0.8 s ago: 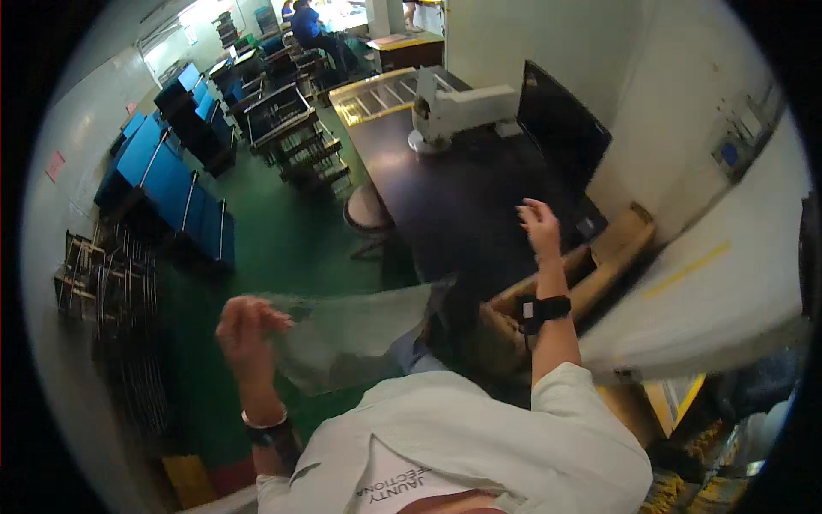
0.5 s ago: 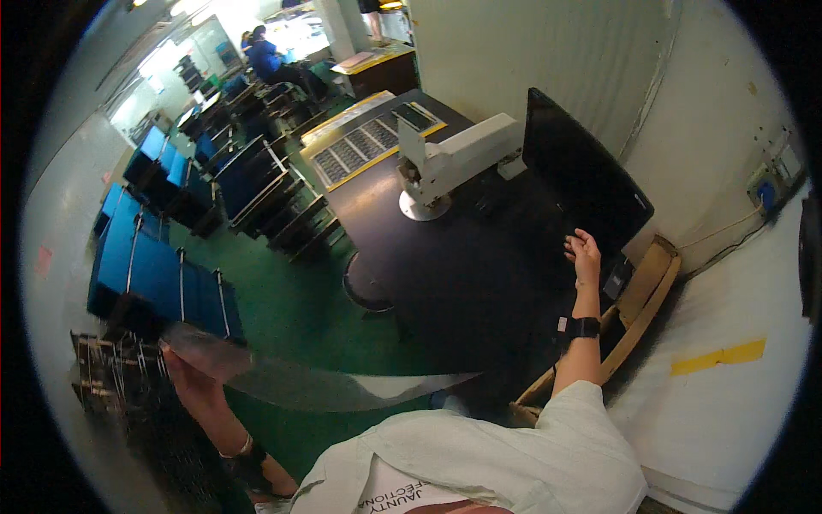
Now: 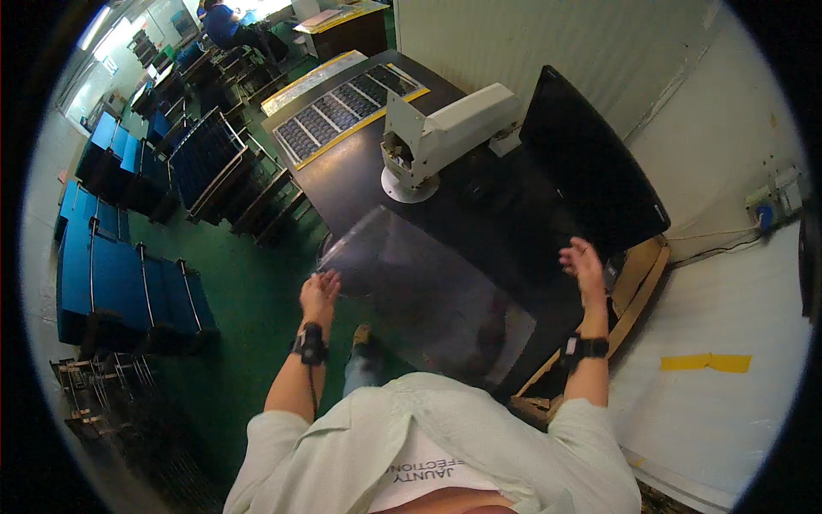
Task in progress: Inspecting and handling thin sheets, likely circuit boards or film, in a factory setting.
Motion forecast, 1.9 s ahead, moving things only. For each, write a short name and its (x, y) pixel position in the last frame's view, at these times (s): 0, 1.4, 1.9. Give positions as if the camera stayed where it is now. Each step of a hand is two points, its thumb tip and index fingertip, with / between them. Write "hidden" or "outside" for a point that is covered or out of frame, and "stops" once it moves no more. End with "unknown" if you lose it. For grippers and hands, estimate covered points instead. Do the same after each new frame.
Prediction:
transparent plastic film sheet: (426, 298) (418, 265) (449, 268)
left hand: (313, 273)/(322, 272) (329, 187)/(333, 194) (354, 197)/(370, 192)
right hand: (573, 251)/(574, 240) (445, 347)/(468, 325) (538, 381)/(534, 375)

